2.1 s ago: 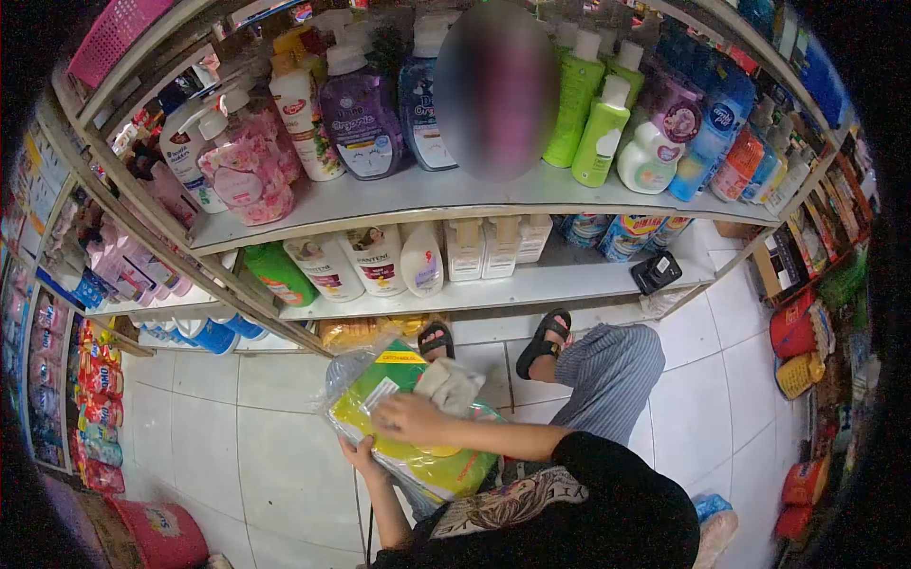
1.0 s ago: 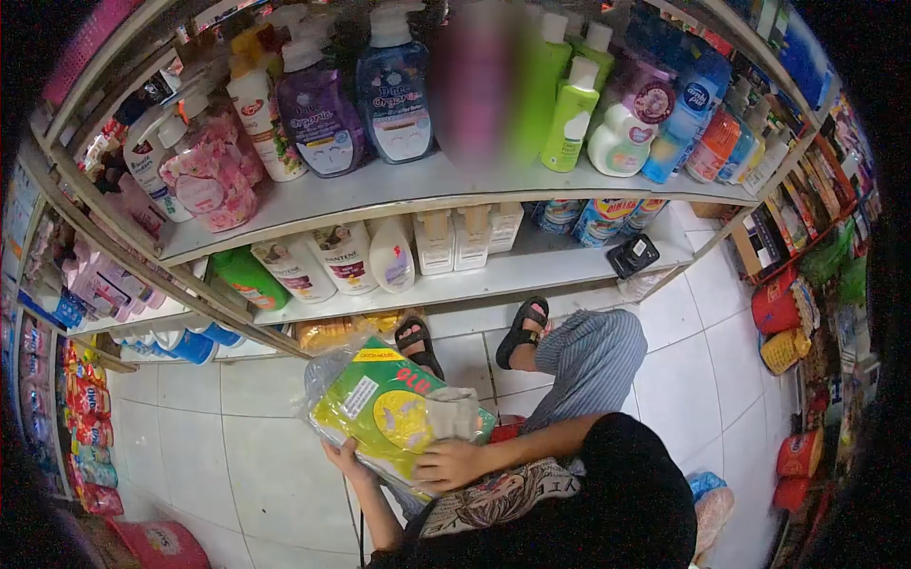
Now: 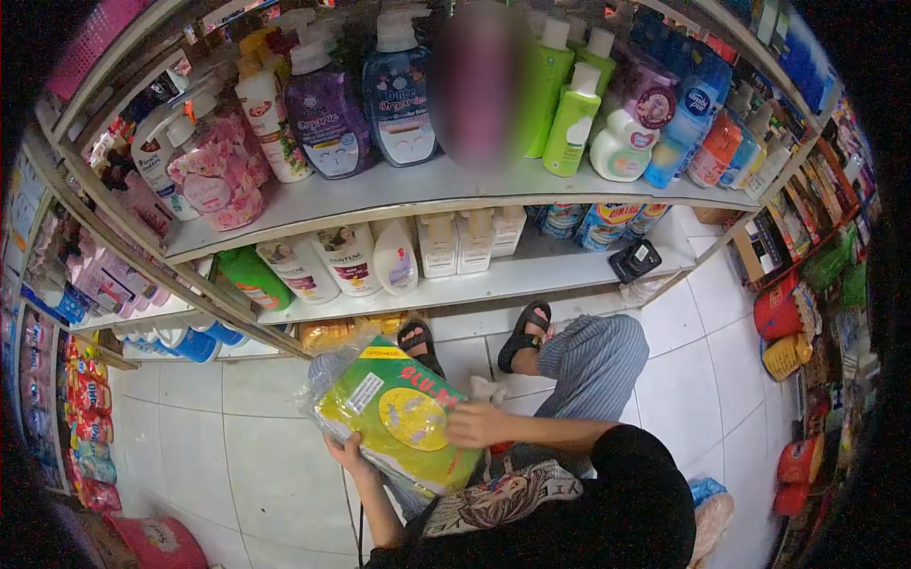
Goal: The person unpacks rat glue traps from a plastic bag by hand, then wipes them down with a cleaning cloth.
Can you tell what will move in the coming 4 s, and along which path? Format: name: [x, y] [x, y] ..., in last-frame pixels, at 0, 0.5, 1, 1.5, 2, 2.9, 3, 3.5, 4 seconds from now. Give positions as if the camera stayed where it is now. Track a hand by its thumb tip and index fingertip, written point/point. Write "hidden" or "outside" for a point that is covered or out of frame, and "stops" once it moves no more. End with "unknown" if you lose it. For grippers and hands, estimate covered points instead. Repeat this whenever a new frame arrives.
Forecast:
clear plastic bag of glue traps: [401, 420] [394, 412] [405, 419] [409, 415] [443, 424] [458, 441] [470, 449] [488, 472] [511, 493]
grey cleaning cloth: [485, 393] [447, 407] [511, 405] [506, 413] [541, 416] [559, 441] [559, 448] [561, 465] [605, 470]
left hand: [354, 436]/[333, 416] [352, 440]/[332, 421] [353, 434]/[336, 414] [359, 429]/[341, 411] [409, 472]/[357, 426] [370, 491]/[342, 439] [308, 481]/[349, 414] [506, 452]/[482, 437] [487, 485]/[492, 477]
right hand: [452, 444]/[448, 437] [383, 458]/[386, 448] [476, 385]/[481, 385] [474, 394]/[469, 404] [517, 408]/[500, 373] [537, 430]/[531, 419] [537, 437]/[532, 430] [544, 453]/[537, 448] [581, 468]/[572, 465]

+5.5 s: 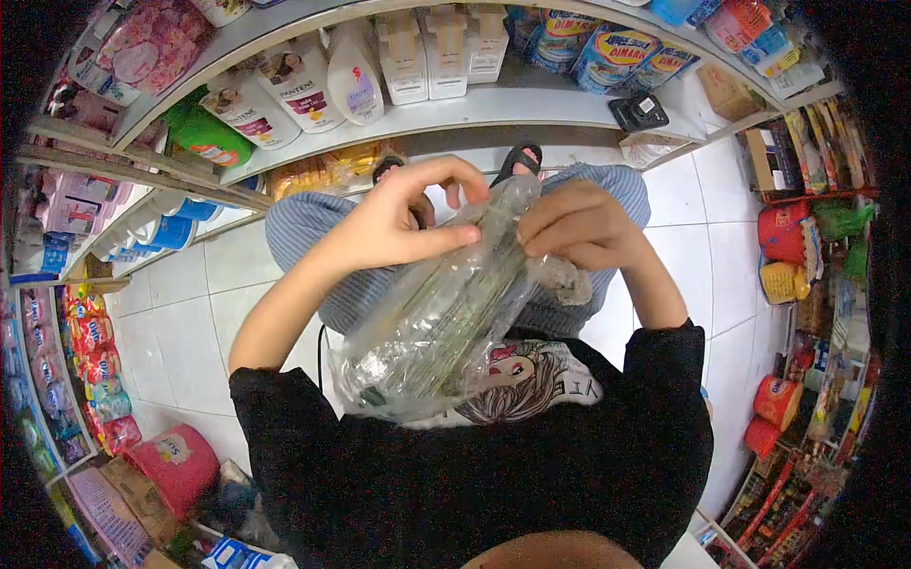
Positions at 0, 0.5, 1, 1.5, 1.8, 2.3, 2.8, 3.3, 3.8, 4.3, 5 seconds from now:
clear plastic bag of glue traps: [441, 313] [437, 324] [428, 317] [423, 335] [418, 334] [443, 255] [417, 237] [328, 280] [335, 266] [317, 273] [355, 247]
grey cleaning cloth: [564, 280] [566, 288] [533, 272] [538, 287] [528, 278] [539, 238] [500, 246] [425, 237] [431, 235] [440, 257] [512, 271]
left hand: [475, 231]/[478, 204] [486, 251]/[488, 223] [475, 239]/[451, 216] [462, 251]/[431, 227] [448, 248]/[409, 229] [389, 263]/[406, 177] [406, 332]/[393, 177] [383, 228]/[340, 237] [382, 216]/[343, 240] [367, 220]/[331, 262] [385, 277]/[359, 290]
right hand: [546, 258]/[535, 253] [554, 267]/[533, 260] [511, 261]/[491, 190] [498, 294]/[472, 214] [485, 284]/[468, 210] [512, 220]/[526, 179] [489, 215]/[482, 170] [417, 157]/[389, 130] [434, 146]/[413, 141] [470, 148]/[442, 197] [493, 156]/[525, 213]

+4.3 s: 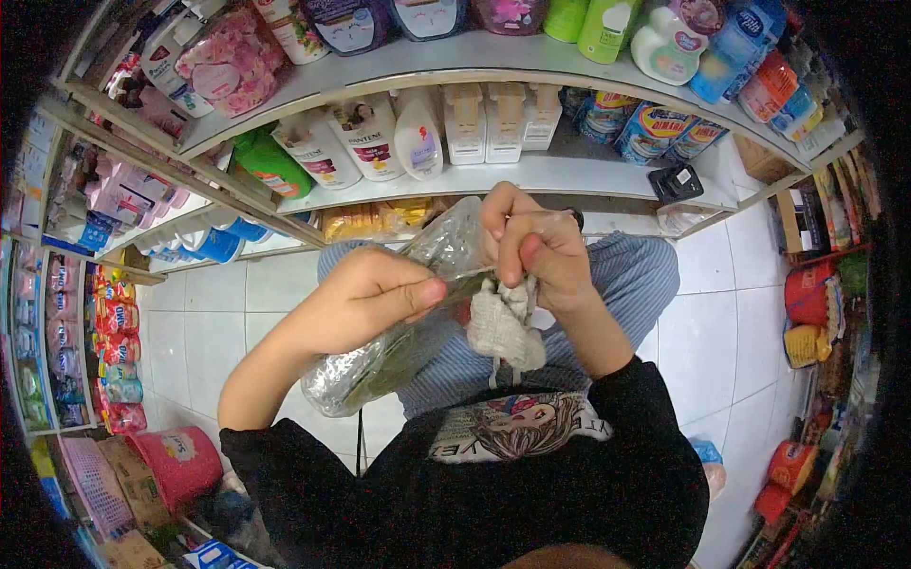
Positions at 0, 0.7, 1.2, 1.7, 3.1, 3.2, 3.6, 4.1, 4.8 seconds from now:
clear plastic bag of glue traps: [399, 327] [433, 310] [448, 309] [429, 312] [398, 283] [382, 295] [355, 314] [398, 318] [397, 322]
grey cleaning cloth: [504, 327] [558, 343] [579, 343] [582, 331] [508, 301] [479, 311] [450, 309] [507, 292] [506, 300]
left hand: [445, 289]/[406, 317] [454, 337]/[427, 344] [452, 343]/[430, 347] [432, 353]/[403, 356] [319, 314]/[360, 289] [302, 334]/[338, 314] [248, 341]/[259, 332] [338, 359]/[303, 354] [327, 350]/[324, 367]
right hand: [539, 246]/[507, 277] [554, 252]/[571, 295] [590, 232]/[603, 285] [614, 290]/[587, 275] [512, 239]/[488, 260] [471, 250]/[450, 273] [410, 276]/[419, 270] [461, 258]/[455, 261] [466, 262]/[460, 264]

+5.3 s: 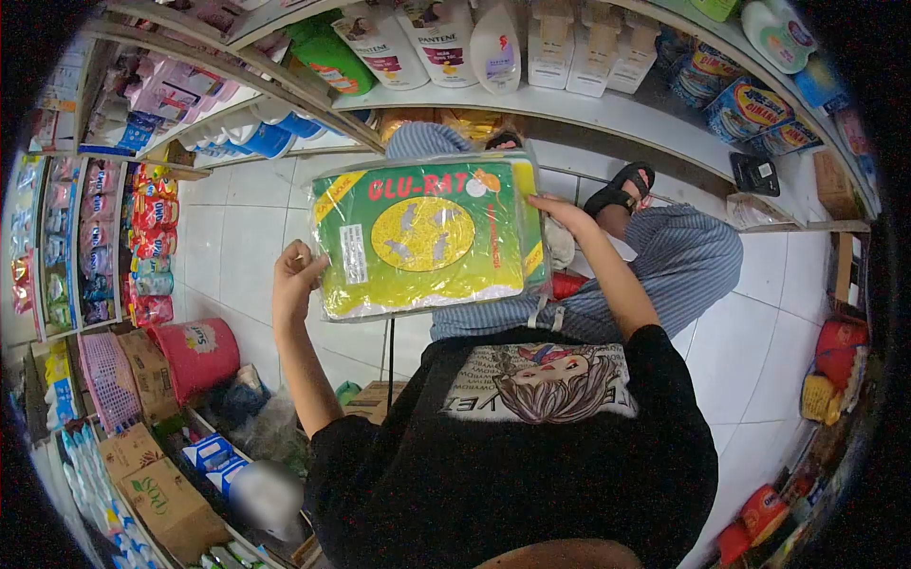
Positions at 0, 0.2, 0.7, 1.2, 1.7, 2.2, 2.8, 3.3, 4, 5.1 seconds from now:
clear plastic bag of glue traps: [448, 235] [454, 236] [463, 237] [508, 234] [511, 236] [454, 236] [456, 231] [477, 227] [613, 217] [589, 151]
glue trap in clear sleeve: [419, 238] [423, 237] [427, 237] [391, 240] [382, 242] [293, 248] [259, 279] [400, 224] [286, 196] [446, 176]
grey cleaning cloth: [559, 246] [559, 245] [564, 245] [564, 247] [566, 248] [569, 254] [572, 253] [575, 255] [660, 324] [596, 224]
left hand: [323, 258]/[315, 264] [327, 255]/[320, 255] [338, 252]/[327, 260] [286, 250]/[292, 247] [283, 249]/[294, 245] [206, 273]/[216, 267] [206, 300]/[211, 302] [385, 298]/[383, 286] [192, 271]/[196, 258] [334, 216]/[349, 212]
right hand: [526, 198]/[516, 202] [526, 197]/[519, 202] [527, 199]/[518, 196] [529, 199]/[521, 197] [533, 199]/[522, 199] [532, 208]/[522, 215] [543, 200]/[529, 211] [545, 202]/[532, 208] [661, 263]/[643, 258] [598, 181]/[592, 181]

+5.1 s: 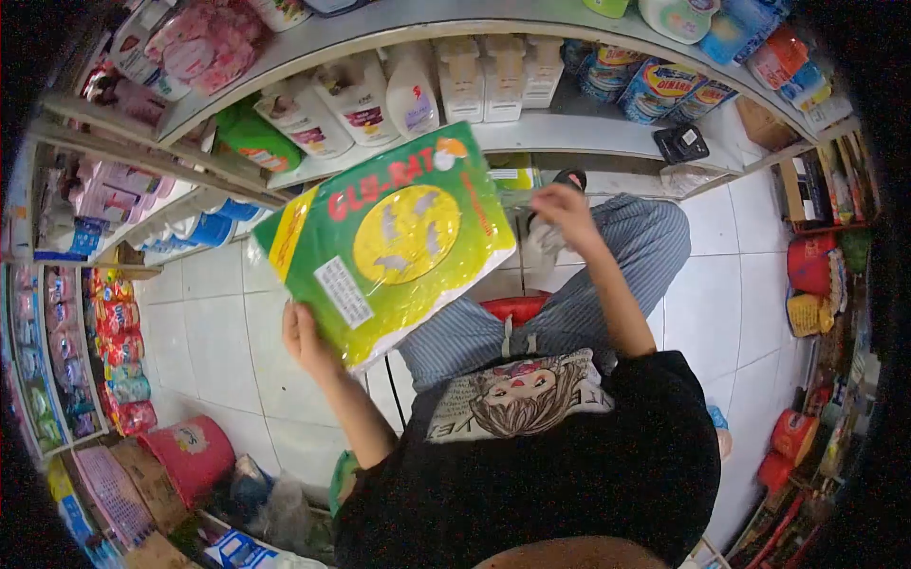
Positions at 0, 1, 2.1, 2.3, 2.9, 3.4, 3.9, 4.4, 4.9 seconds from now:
glue trap in clear sleeve: [391, 242] [496, 262] [483, 250] [508, 243] [559, 225] [560, 233] [518, 183] hidden hidden
green and yellow glue trap board: hidden hidden [361, 242] [359, 251] [373, 256] [319, 251] [350, 237] [455, 219] [490, 198]
grey cleaning cloth: [541, 245] [544, 329] [589, 289] [612, 275] [648, 275] [611, 290] [513, 234] [554, 228] [625, 217]
left hand: [298, 304]/[310, 297] [471, 272]/[461, 256] [362, 257]/[372, 264] [329, 259]/[343, 260] [284, 283]/[294, 279] [254, 305]/[265, 300] [293, 298]/[299, 290] [356, 257]/[367, 252] [403, 246]/[403, 225]
right hand: [533, 205]/[528, 206] [516, 268]/[518, 289] [566, 252]/[557, 244] [589, 242]/[580, 236] [639, 232]/[630, 222] [606, 226]/[601, 229] [531, 192]/[518, 203] [553, 193]/[527, 188] [653, 176]/[635, 173]

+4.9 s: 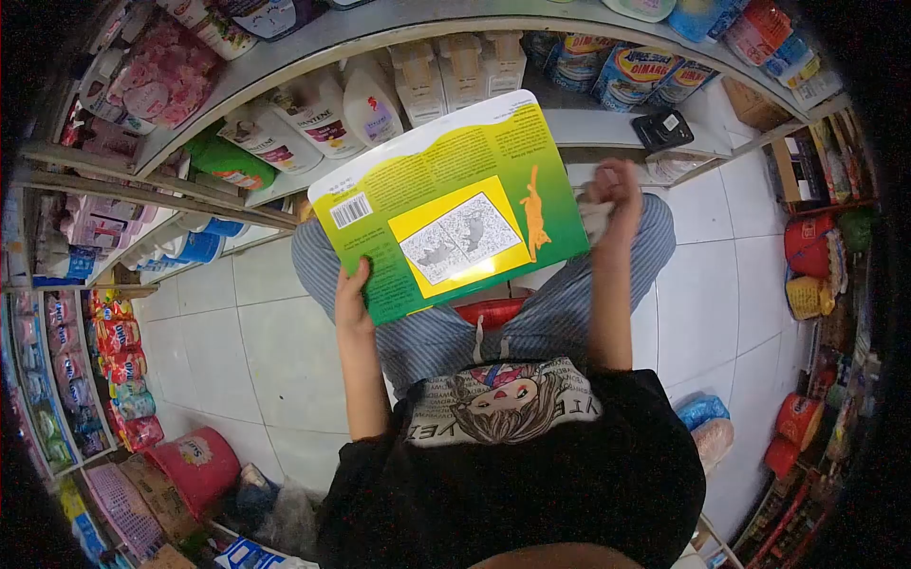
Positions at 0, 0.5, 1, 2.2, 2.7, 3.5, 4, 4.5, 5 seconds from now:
green and yellow glue trap board: [448, 206] [447, 209] [438, 206] [448, 196] [432, 204] [487, 218] [435, 235] [451, 196] [442, 220]
grey cleaning cloth: [592, 216] [492, 227] [472, 231] [435, 270] [554, 168] [423, 215] [556, 188] [587, 236] [475, 322]
left hand: [362, 262]/[363, 240] [401, 252]/[402, 239] [401, 254]/[401, 240] [368, 262]/[398, 233] [352, 267]/[381, 236] [442, 294]/[421, 240] [375, 297]/[376, 256] [382, 256]/[369, 233] [352, 216]/[399, 189]
right hand: [621, 170]/[601, 167] [527, 246]/[516, 217] [482, 251]/[530, 174] [434, 295]/[433, 255] [531, 181]/[555, 160] [427, 221]/[438, 185] [544, 186]/[554, 165] [579, 242]/[573, 195] [497, 324]/[477, 300]

